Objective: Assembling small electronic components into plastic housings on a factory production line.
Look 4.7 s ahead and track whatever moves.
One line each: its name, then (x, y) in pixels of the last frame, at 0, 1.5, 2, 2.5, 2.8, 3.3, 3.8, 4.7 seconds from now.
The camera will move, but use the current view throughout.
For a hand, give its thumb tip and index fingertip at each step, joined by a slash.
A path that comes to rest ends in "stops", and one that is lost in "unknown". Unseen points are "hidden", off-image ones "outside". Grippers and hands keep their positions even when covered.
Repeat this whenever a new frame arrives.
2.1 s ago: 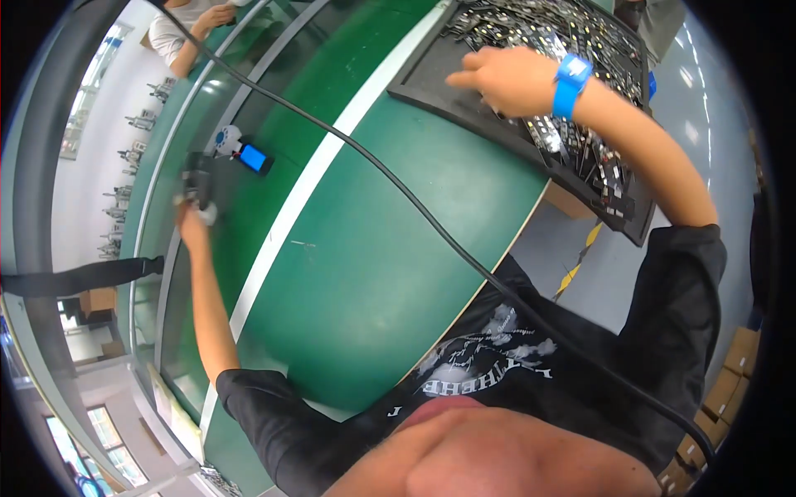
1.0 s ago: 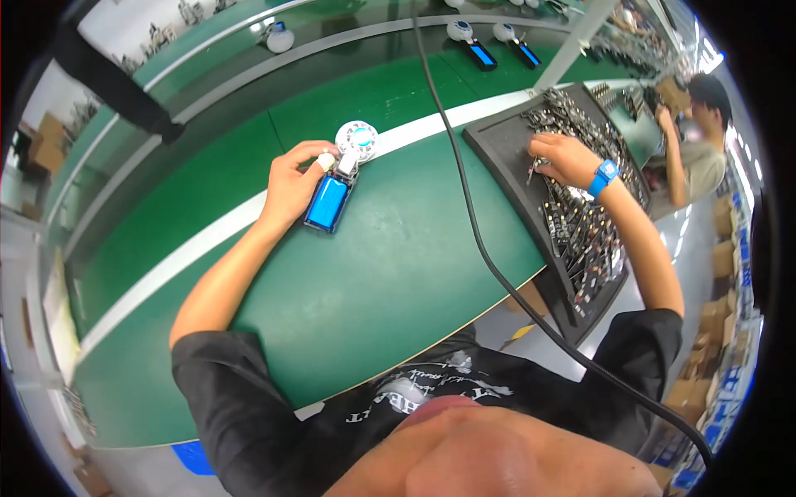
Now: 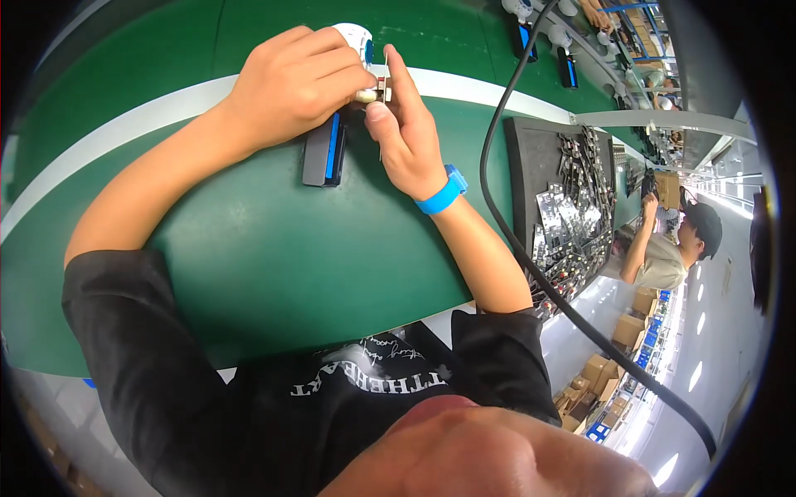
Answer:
handheld fan with white head and blue battery: (336, 109) (360, 85) outside outside outside hidden hidden hidden
handheld fan with white head and blue battery: (522, 29) (522, 29) (522, 29) outside (288, 66) (314, 111) (314, 118) (301, 138)
black circuit board: (383, 94) (348, 55) hidden hidden hidden hidden hidden hidden
black circuit board: hidden hidden (565, 227) (450, 118) (375, 71) (356, 115) (351, 101) (317, 120)
left hand: (351, 87)/(358, 77) (287, 10)/outside outside outside (300, 49)/(306, 44) (297, 83)/(308, 72) (304, 96)/(321, 94) (293, 120)/(286, 115)
right hand: (369, 106)/(391, 51) (536, 212)/(544, 193) (559, 237)/(568, 238) (456, 127)/(461, 121) (379, 81)/(390, 61) (348, 129)/(340, 102) (355, 106)/(347, 57) (321, 140)/(309, 87)

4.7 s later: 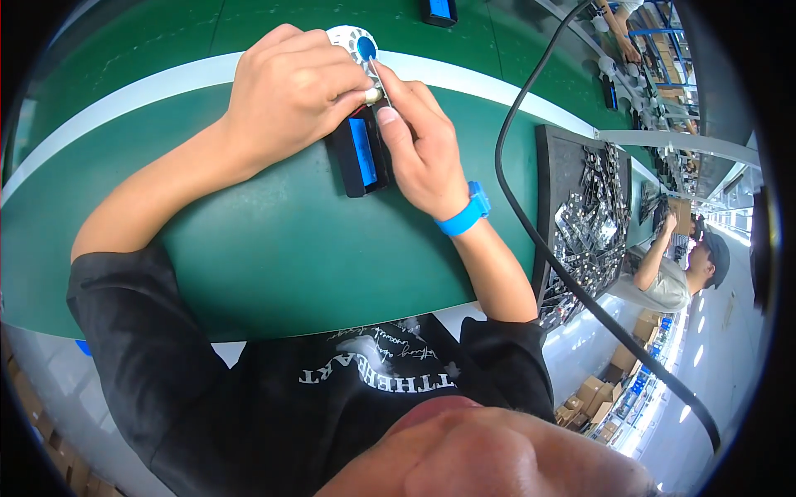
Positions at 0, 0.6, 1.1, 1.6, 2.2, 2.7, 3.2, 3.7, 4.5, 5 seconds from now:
handheld fan with white head and blue battery: (357, 112) (340, 120) outside hidden hidden hidden hidden hidden hidden hidden
handheld fan with white head and blue battery: (437, 6) (437, 6) (437, 6) (389, 41) (388, 77) (382, 88) (368, 95) (362, 87) (349, 97) outside
black circuit board: (382, 94) (306, 97) hidden hidden hidden hidden hidden hidden hidden hidden
black circuit board: hidden hidden hidden (534, 118) (409, 70) (392, 79) (387, 79) (383, 82) (340, 69) outside
left hand: (359, 90)/(354, 84) (310, 90)/(309, 60) outside (380, 21)/(374, 27) (354, 66)/(371, 57) (351, 73)/(365, 58) (353, 71)/(361, 60) (349, 71)/(358, 62) (314, 75)/(323, 50) outside
right hand: (384, 113)/(379, 63) (491, 189)/(483, 144) (573, 226)/(572, 217) (511, 143)/(521, 137) (403, 103)/(411, 47) (384, 112)/(397, 48) (380, 115)/(392, 49) (381, 116)/(385, 48) (361, 111)/(343, 55) (541, 175)/(549, 136)

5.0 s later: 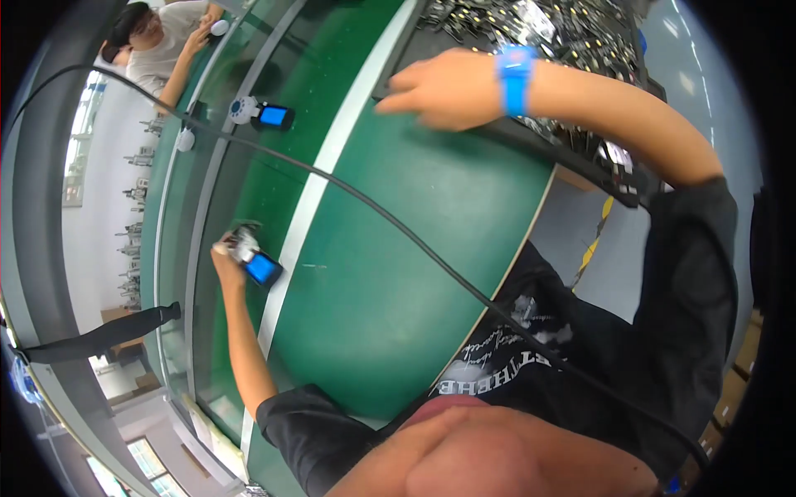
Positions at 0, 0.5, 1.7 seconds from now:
handheld fan with white head and blue battery: (252, 257) (213, 136) hidden
handheld fan with white head and blue battery: (262, 114) (262, 114) (301, 282)
left hand: (218, 237)/(236, 231) (223, 159)/(231, 160) (316, 241)/(316, 230)
right hand: (428, 121)/(384, 106) (490, 67)/(472, 55) (413, 211)/(356, 196)

